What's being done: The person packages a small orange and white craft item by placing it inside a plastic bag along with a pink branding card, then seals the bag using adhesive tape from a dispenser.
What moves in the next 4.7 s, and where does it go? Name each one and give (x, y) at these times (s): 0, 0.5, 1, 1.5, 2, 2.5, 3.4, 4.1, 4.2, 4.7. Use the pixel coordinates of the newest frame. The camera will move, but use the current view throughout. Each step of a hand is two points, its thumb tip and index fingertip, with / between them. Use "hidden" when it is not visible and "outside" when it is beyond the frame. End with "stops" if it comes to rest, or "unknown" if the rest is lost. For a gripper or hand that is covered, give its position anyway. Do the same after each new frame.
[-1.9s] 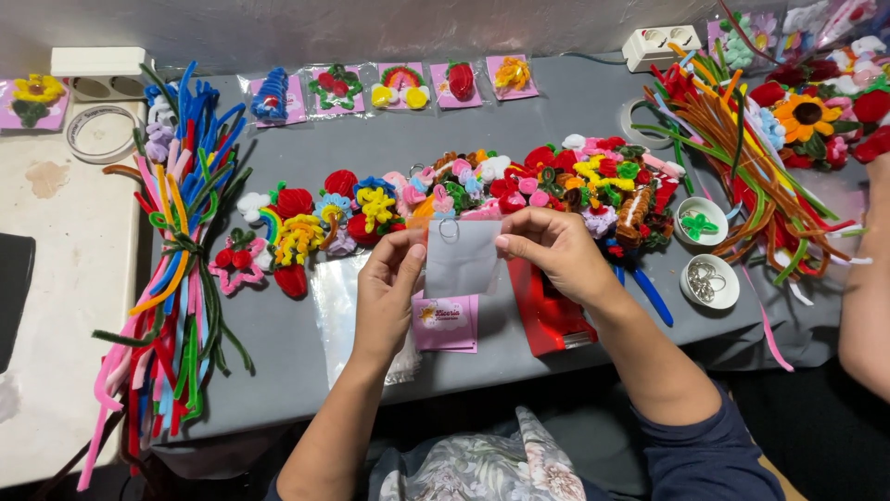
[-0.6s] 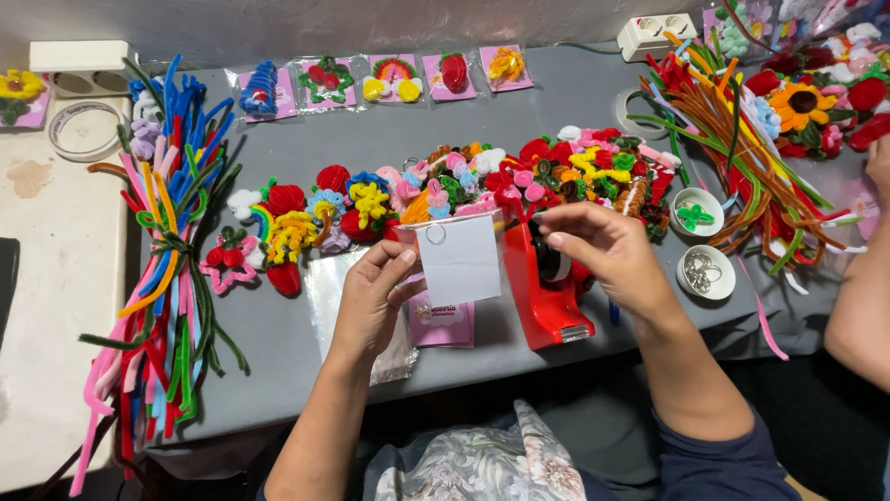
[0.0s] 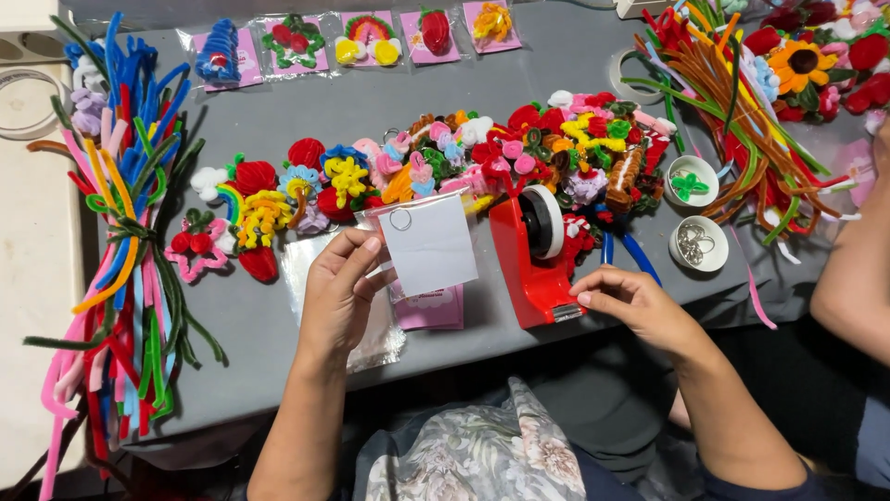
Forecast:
clear bag with orange and white craft and card: (428, 245) (440, 247) (445, 249) (438, 251) (439, 252) (444, 256) stops
left hand: (376, 239)/(379, 246) (389, 238)/(391, 244) (393, 239)/(393, 246) (385, 242)/(388, 249) (388, 243)/(391, 249) stops
right hand: (577, 300)/(568, 296) (588, 299)/(586, 306) (571, 262)/(580, 260) (567, 222)/(562, 257) (555, 240)/(569, 249) (553, 214)/(565, 212) (544, 247)/(564, 216) (544, 233)/(547, 218) (540, 233)/(547, 216) (559, 234)/(566, 205)

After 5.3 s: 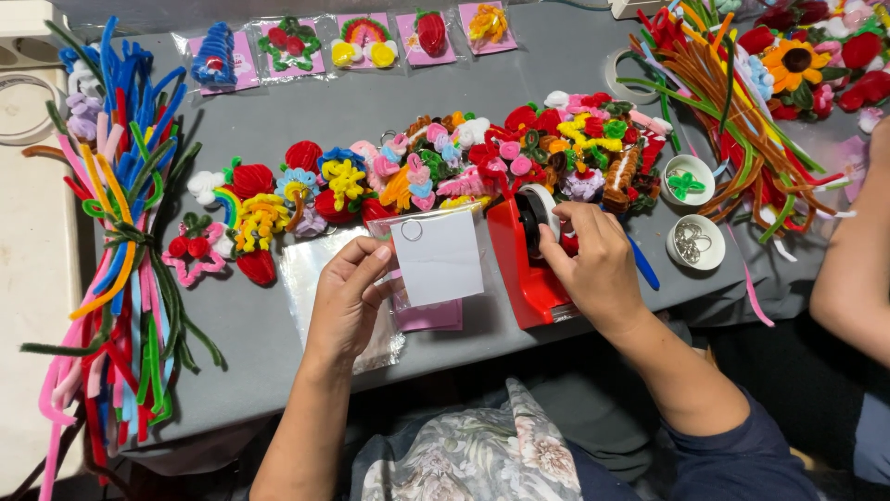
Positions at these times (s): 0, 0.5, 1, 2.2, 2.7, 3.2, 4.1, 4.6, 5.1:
clear bag with orange and white craft and card: (438, 259) (437, 258) (442, 258) (453, 258) (452, 258) (451, 257) (448, 245) stops
small piece of clear tape: hidden hidden hidden (571, 325) (573, 320) (577, 318) (485, 263) (454, 242) (442, 235)
left hand: (387, 247)/(389, 254) (387, 246)/(389, 253) (393, 247)/(395, 254) (405, 246)/(406, 253) (403, 245)/(404, 253) (403, 245)/(404, 252) (405, 247)/(411, 245) stops
right hand: (544, 227)/(555, 214) (553, 235)/(559, 239) (568, 289)/(577, 293) (564, 338)/(570, 341) (577, 321)/(573, 331) (578, 316)/(574, 324) (495, 265)/(494, 270) (464, 246)/(462, 249) (451, 237)/(456, 242)

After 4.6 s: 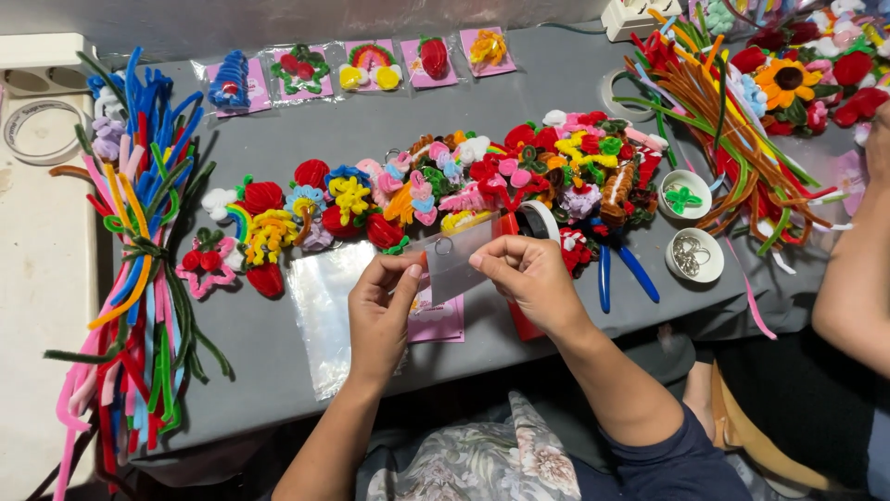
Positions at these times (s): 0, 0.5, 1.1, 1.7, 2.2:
clear bag with orange and white craft and card: (456, 260) (457, 257) (445, 251) (433, 260) (449, 282)
left hand: (417, 265)/(422, 265) (422, 268)/(425, 268) (390, 258)/(394, 260) (425, 261)/(421, 233) (422, 260)/(438, 266)
right hand: (476, 263)/(473, 266) (463, 255)/(467, 259) (457, 280)/(470, 241) (447, 325)/(455, 299) (481, 295)/(472, 232)

